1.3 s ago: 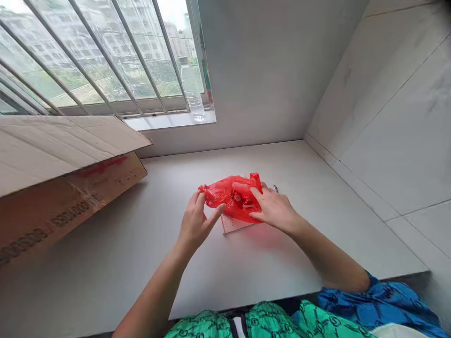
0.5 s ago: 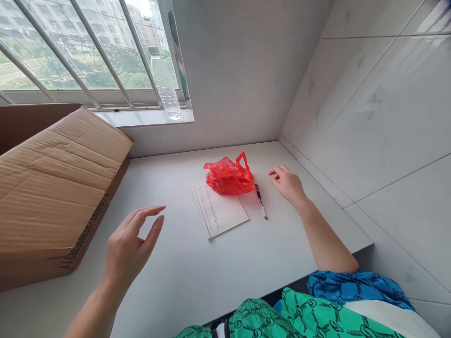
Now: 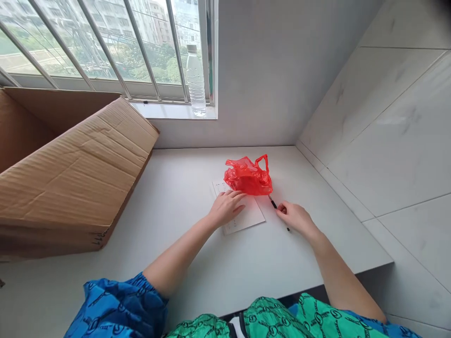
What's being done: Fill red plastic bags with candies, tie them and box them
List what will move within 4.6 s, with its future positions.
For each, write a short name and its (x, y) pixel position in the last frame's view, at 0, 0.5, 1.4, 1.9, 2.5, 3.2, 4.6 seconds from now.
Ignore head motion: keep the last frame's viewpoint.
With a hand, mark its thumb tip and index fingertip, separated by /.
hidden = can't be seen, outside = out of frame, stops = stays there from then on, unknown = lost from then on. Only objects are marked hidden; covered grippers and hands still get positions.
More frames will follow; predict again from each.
black and white pen: (279, 213) (241, 215) (235, 174) (237, 174) (239, 175) (248, 204) (307, 214)
left hand: (244, 206)/(247, 198) (239, 225)/(237, 227) (227, 218)/(223, 232) (228, 217)/(223, 231) (227, 217)/(223, 231) (229, 219)/(230, 219) (246, 173)/(243, 160)
right hand: (278, 211)/(281, 215) (253, 219)/(252, 216) (234, 185)/(237, 189) (233, 187)/(235, 190) (234, 186)/(236, 190) (235, 209)/(238, 216) (295, 229)/(291, 210)

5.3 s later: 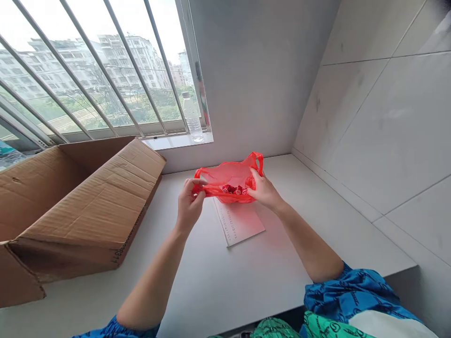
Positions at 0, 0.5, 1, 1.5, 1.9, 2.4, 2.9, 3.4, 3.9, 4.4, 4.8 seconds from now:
red plastic bag with candies: (229, 183) (237, 205) (237, 211) (237, 211) (238, 209) (236, 207) (235, 192) (233, 210) (233, 220) stops
left hand: (204, 193)/(206, 186) (223, 204)/(226, 193) (225, 220)/(223, 197) (219, 206)/(221, 204) (222, 204)/(226, 201) (204, 208)/(194, 197) (192, 180)/(191, 174) (216, 176)/(221, 165) (225, 199)/(234, 185) (227, 204)/(229, 189) (222, 196)/(226, 190)
right hand: (248, 188)/(248, 169) (251, 201)/(242, 195) (247, 218)/(248, 205) (248, 199)/(251, 207) (249, 198)/(246, 203) (259, 211)/(260, 205) (278, 168)/(276, 169) (230, 178)/(229, 165) (224, 191)/(218, 187) (231, 185)/(225, 186) (236, 201)/(230, 204)

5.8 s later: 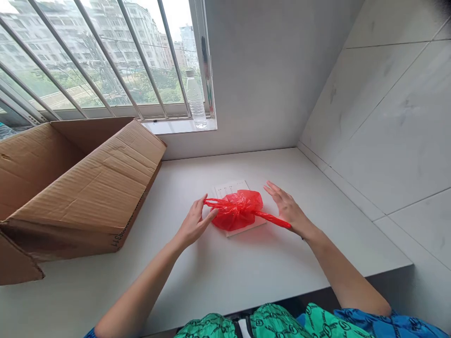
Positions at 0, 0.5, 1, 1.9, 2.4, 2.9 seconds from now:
red plastic bag with candies: (237, 209) (234, 212) (236, 212) outside hidden hidden
left hand: (216, 208)/(210, 193) (231, 205)/(230, 192) (232, 205)/(233, 197) outside (49, 191)/(31, 204) (148, 262)/(154, 259)
right hand: (262, 210)/(262, 187) (233, 211)/(233, 192) (232, 212)/(232, 198) (269, 232)/(266, 231) unknown

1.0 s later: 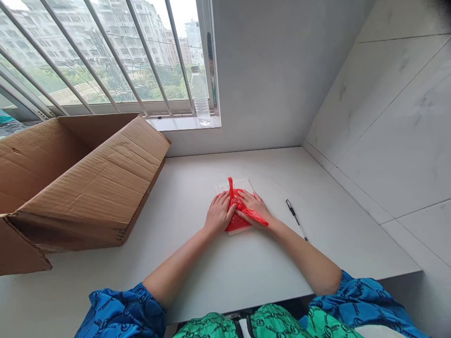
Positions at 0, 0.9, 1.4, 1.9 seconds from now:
red plastic bag with candies: (237, 211) (3, 151) hidden hidden
left hand: (234, 204)/(235, 195) outside (52, 186)/(35, 198) (149, 258)/(155, 255)
right hand: (234, 210)/(233, 197) (271, 232)/(268, 230) unknown

